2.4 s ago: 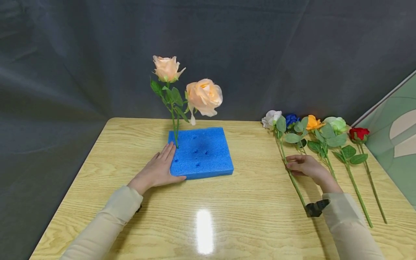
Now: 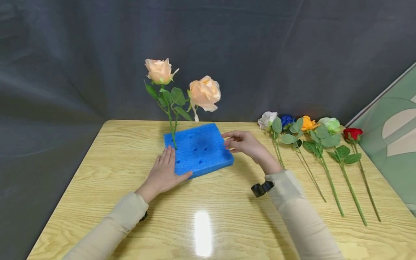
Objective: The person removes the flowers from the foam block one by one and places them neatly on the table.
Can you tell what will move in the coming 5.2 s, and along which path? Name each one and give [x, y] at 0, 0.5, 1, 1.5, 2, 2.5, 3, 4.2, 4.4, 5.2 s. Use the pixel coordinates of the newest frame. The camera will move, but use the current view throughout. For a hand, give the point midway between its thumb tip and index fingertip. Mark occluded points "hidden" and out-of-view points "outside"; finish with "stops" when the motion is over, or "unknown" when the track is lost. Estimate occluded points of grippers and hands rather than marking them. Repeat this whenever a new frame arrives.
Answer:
peach rose: [167, 102] [167, 102] [167, 102] [167, 102] [167, 102] [167, 102] [167, 102] [157, 115] [160, 118] [179, 123]
left hand: [187, 160] [177, 145] [180, 143] [179, 144] [178, 146] unknown
right hand: [230, 140] [221, 141] [211, 139] [204, 140] [199, 140] [197, 142] [190, 146] [175, 150] [175, 150] [179, 148]

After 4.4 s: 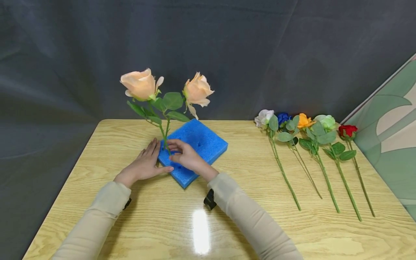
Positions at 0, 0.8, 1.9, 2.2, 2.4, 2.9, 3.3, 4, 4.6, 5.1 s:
peach rose: [155, 114] [176, 119] [186, 118] [187, 119] [188, 121] [206, 116] [234, 103] [254, 98] [259, 107] [258, 121]
right hand: [172, 149] [176, 147] [183, 141] [183, 141] [184, 142] [192, 133] [216, 121] [241, 118] [258, 128] [261, 135]

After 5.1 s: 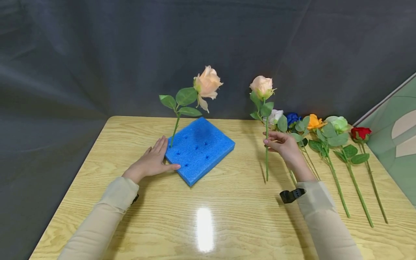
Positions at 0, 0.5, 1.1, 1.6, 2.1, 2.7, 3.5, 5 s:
peach rose: [266, 121] [268, 131] [273, 141] [272, 143] [269, 144] [265, 145] stops
right hand: [269, 136] [273, 144] [278, 152] [278, 153] [274, 153] [270, 153] [270, 148] [215, 134]

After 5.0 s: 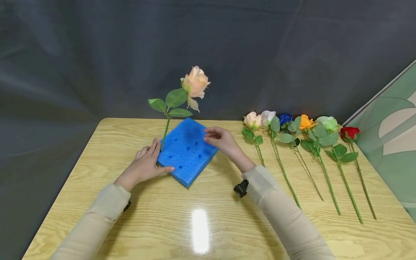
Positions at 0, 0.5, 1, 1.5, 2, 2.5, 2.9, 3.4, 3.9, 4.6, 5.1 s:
peach rose with drooping petal: [171, 109] [171, 109] [171, 109] [171, 109] [170, 110] [177, 115] [184, 117] [188, 115] [191, 111] stops
right hand: [209, 135] [197, 134] [184, 135] [172, 133] [169, 132] [170, 133] [174, 133] [176, 132] stops

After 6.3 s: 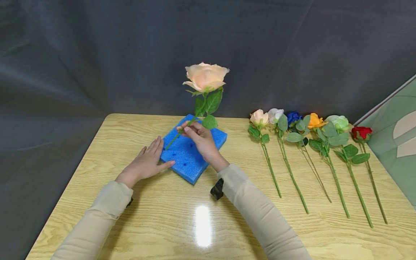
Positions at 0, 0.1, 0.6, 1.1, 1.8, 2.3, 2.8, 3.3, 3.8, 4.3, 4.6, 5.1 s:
peach rose with drooping petal: [202, 110] [203, 110] [206, 111] [208, 112] [210, 113] [214, 109] [254, 104] [273, 105] [278, 117] [271, 127] [269, 134] [264, 143]
right hand: [187, 127] [187, 127] [190, 127] [192, 126] [193, 126] [201, 120] [240, 110] [256, 116] [272, 126] [268, 139] [268, 141] [270, 143]

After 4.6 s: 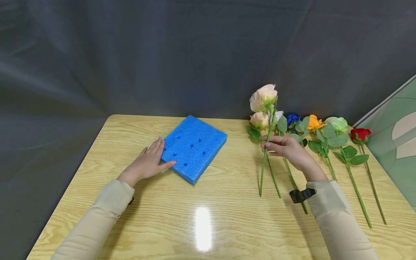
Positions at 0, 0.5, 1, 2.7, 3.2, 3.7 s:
peach rose with drooping petal: [268, 134] [263, 144] [260, 146] [246, 149] stops
right hand: [268, 141] [269, 144] [265, 146] [250, 150] [252, 149] [257, 145]

